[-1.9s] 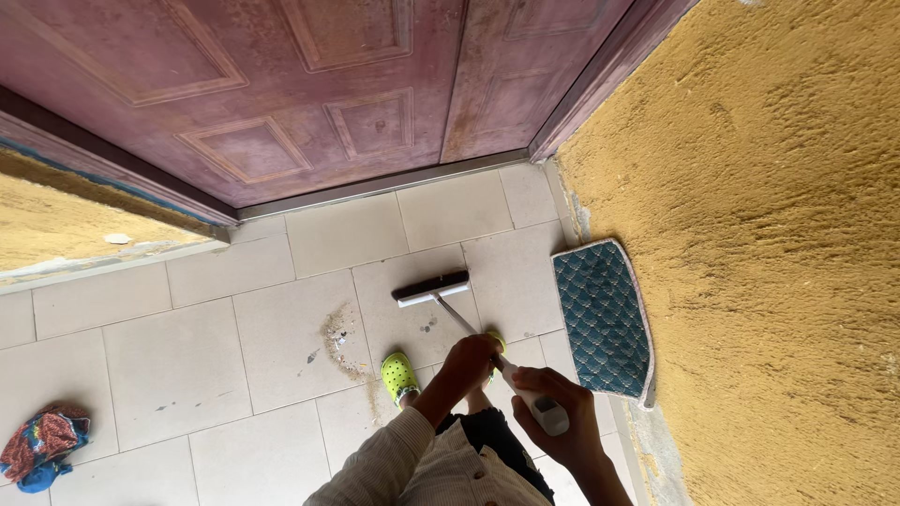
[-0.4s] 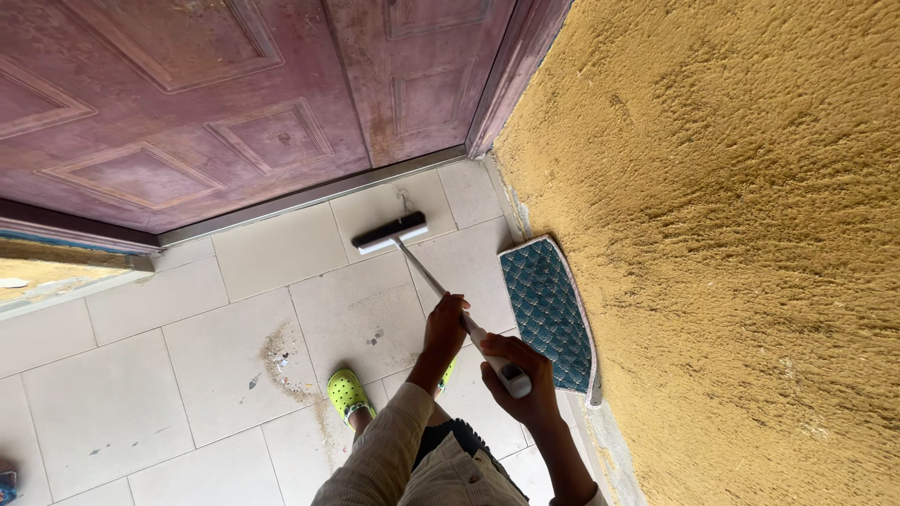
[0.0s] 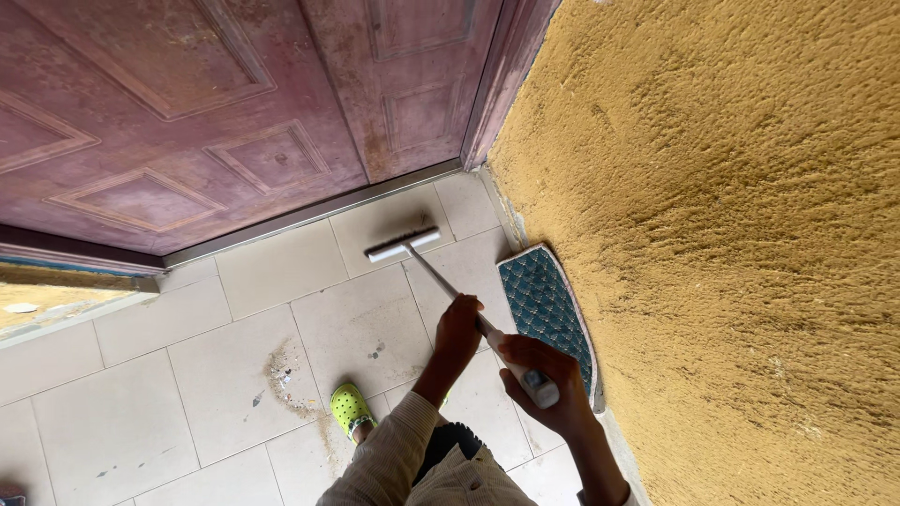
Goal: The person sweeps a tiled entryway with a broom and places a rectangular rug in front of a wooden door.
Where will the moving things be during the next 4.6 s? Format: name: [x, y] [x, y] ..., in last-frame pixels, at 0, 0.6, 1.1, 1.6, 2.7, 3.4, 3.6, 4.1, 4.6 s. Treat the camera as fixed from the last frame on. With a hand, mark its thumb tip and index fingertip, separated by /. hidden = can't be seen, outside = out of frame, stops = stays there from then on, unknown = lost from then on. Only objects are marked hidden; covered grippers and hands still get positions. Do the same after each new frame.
broom with silver handle and white head: [442, 282] [454, 281] [475, 259] [464, 227] [437, 248] [390, 256] [397, 289] [388, 250] [369, 269]
left hand: [475, 315]/[479, 305] [484, 315]/[484, 305] [503, 296]/[505, 282] [492, 271]/[496, 259] [476, 285]/[478, 278] [420, 296]/[422, 294] [436, 322]/[437, 316] [425, 293]/[427, 286] [402, 308]/[405, 303]
right hand: [503, 377]/[505, 350] [494, 368]/[492, 347] [520, 353]/[523, 329] [508, 312]/[511, 290] [476, 314]/[476, 284] [414, 352]/[411, 335] [433, 361]/[428, 337] [425, 344]/[423, 325] [410, 361]/[403, 342]

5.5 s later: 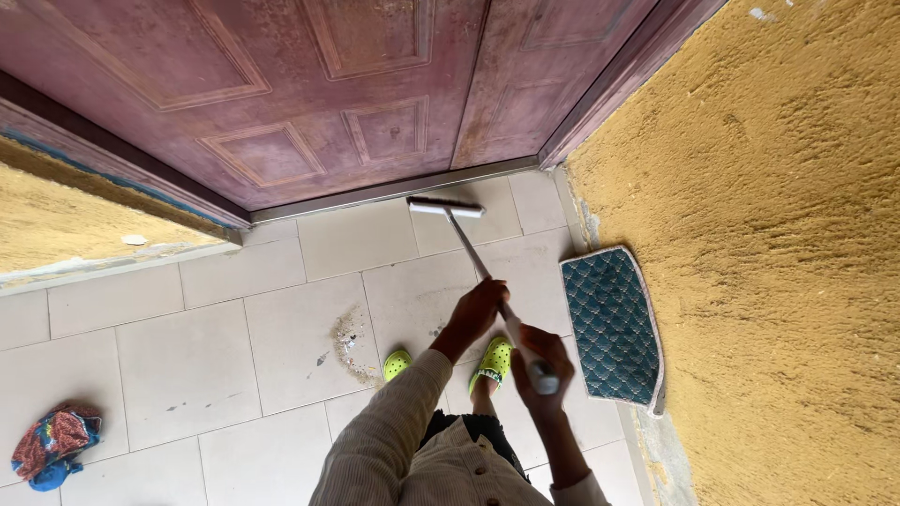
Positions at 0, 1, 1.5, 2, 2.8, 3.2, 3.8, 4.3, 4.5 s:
broom with silver handle and white head: [475, 260] [396, 291] [343, 295] [452, 296] [573, 296] [641, 264] [655, 297] [605, 260] [546, 239]
left hand: [498, 304]/[505, 298] [442, 309]/[443, 307] [373, 323]/[378, 318] [504, 330]/[500, 319] [590, 334]/[585, 328] [655, 310]/[651, 305] [665, 345]/[662, 338] [625, 301]/[615, 292] [564, 283]/[558, 271]
right hand: [516, 353]/[526, 335] [451, 351]/[453, 336] [365, 375]/[364, 361] [526, 364]/[528, 343] [649, 379]/[647, 355] [735, 371]/[747, 346] [738, 396]/[747, 376] [668, 353]/[679, 331] [584, 333]/[590, 314]

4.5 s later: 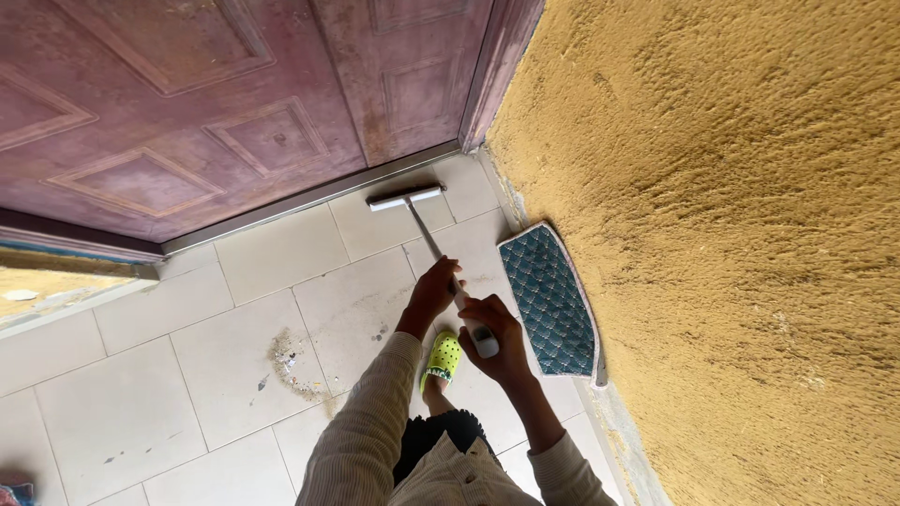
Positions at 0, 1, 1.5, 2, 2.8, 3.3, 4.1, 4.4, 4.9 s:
broom with silver handle and white head: [430, 243] [366, 272] [350, 359] [280, 314] [280, 412] [250, 355] [226, 409] [189, 363] [215, 410]
left hand: [468, 283]/[461, 272] [408, 297]/[404, 286] [419, 368]/[419, 361] [326, 333]/[328, 320] [351, 413]/[356, 407] [300, 370]/[307, 361] [299, 402]/[302, 394] [253, 374]/[255, 358] [293, 408]/[288, 386]
right hand: [463, 333]/[464, 314] [394, 361]/[387, 342] [401, 408]/[390, 387] [306, 399]/[294, 385] [317, 497]/[317, 473] [261, 449]/[258, 432] [236, 489]/[230, 468] [184, 461]/[178, 428] [241, 486]/[227, 464]

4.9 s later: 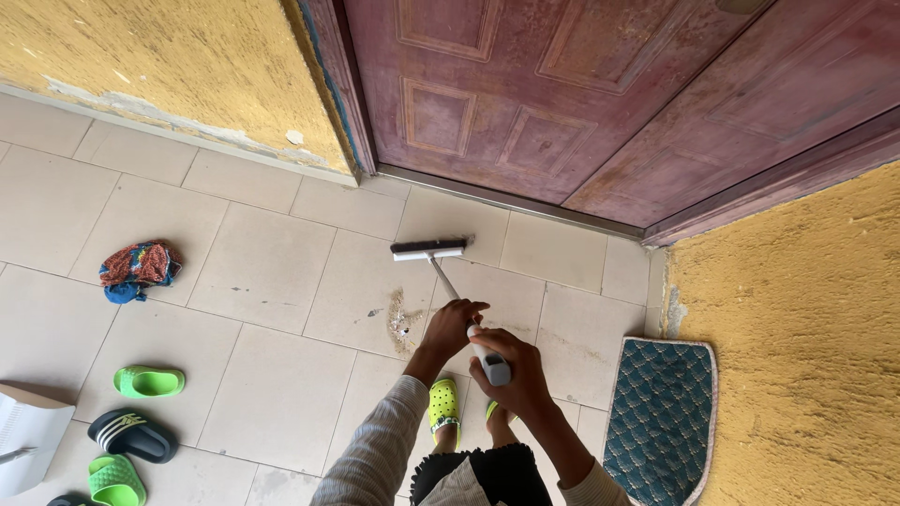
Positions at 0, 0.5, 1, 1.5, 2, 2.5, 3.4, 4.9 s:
broom with silver handle and white head: [450, 288] [408, 230] [472, 303] [526, 260] [615, 329] [686, 290] [714, 386] [562, 308]
teal patterned rectangular rug: [661, 419] [661, 419] [661, 419] [661, 419] [661, 419] [661, 419] [661, 419] [711, 376]
left hand: [483, 326]/[487, 306] [419, 267]/[425, 248] [498, 347]/[499, 325] [523, 300]/[538, 283] [619, 369]/[626, 362] [659, 332]/[667, 320] [732, 410]/[743, 408] [526, 288]/[520, 278]
right hand: [472, 360]/[473, 336] [411, 308]/[412, 281] [499, 397]/[498, 371] [526, 333]/[533, 310] [672, 417]/[678, 393] [706, 385]/[723, 365] outside [734, 444]/[737, 444]

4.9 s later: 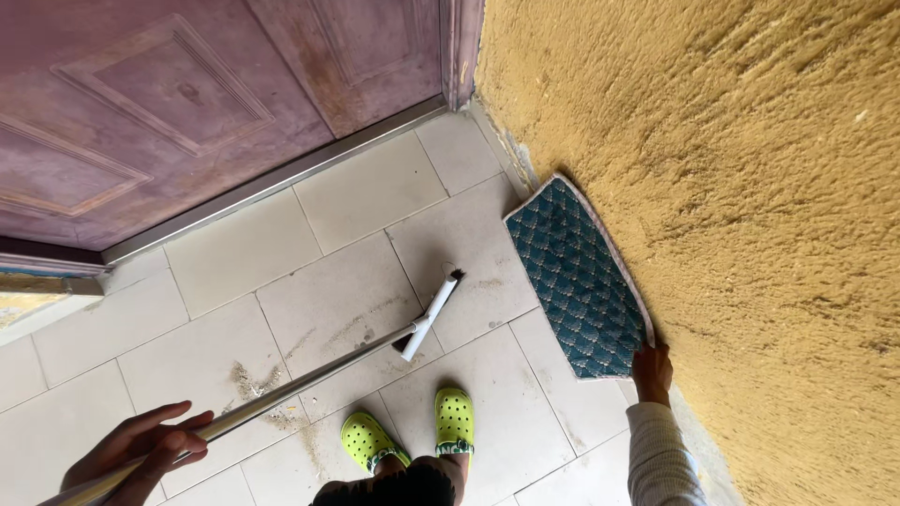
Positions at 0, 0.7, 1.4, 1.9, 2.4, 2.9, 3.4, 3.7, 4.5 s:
broom with silver handle and white head: [288, 391] outside outside outside outside outside outside [182, 447] [214, 442]
teal patterned rectangular rug: [578, 280] [575, 336] [327, 369] [262, 301] [259, 334] [259, 334] [298, 328] [307, 316] [316, 315]
left hand: [177, 433]/[182, 412] [244, 488]/[245, 445] outside outside outside outside outside [156, 443]/[188, 412] [228, 444]/[210, 447]
right hand: [633, 343]/[639, 338] [646, 326]/[641, 304] [383, 365]/[349, 347] [306, 215]/[298, 192] [383, 400]/[386, 384] [345, 373]/[348, 377] [362, 356]/[364, 364] [360, 345]/[361, 350] [361, 342]/[361, 344]

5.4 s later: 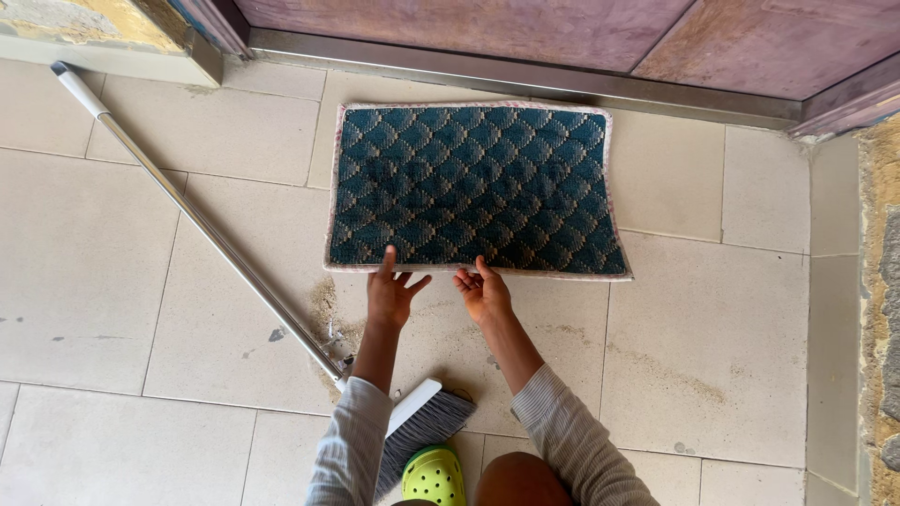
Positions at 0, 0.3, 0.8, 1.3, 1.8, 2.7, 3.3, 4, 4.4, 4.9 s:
broom with silver handle and white head: [232, 263] [232, 263] [232, 263] [232, 263] [232, 263] [232, 263] [236, 290] [168, 314] [8, 391] outside
left hand: [387, 252]/[388, 255] [398, 243]/[401, 239] [399, 240]/[404, 244] [391, 247]/[395, 253] [381, 249]/[373, 258] [299, 332]/[273, 326] [281, 315]/[277, 322] [241, 324]/[247, 308] [203, 377]/[209, 342] outside/[260, 502]
right hand: [481, 257]/[477, 262] [519, 252]/[513, 258] [521, 259]/[517, 260] [521, 261]/[514, 264] [518, 270]/[517, 274] [485, 272]/[482, 272] [343, 275]/[336, 284] [275, 337]/[263, 326] [249, 380]/[246, 360] outside/[220, 347]

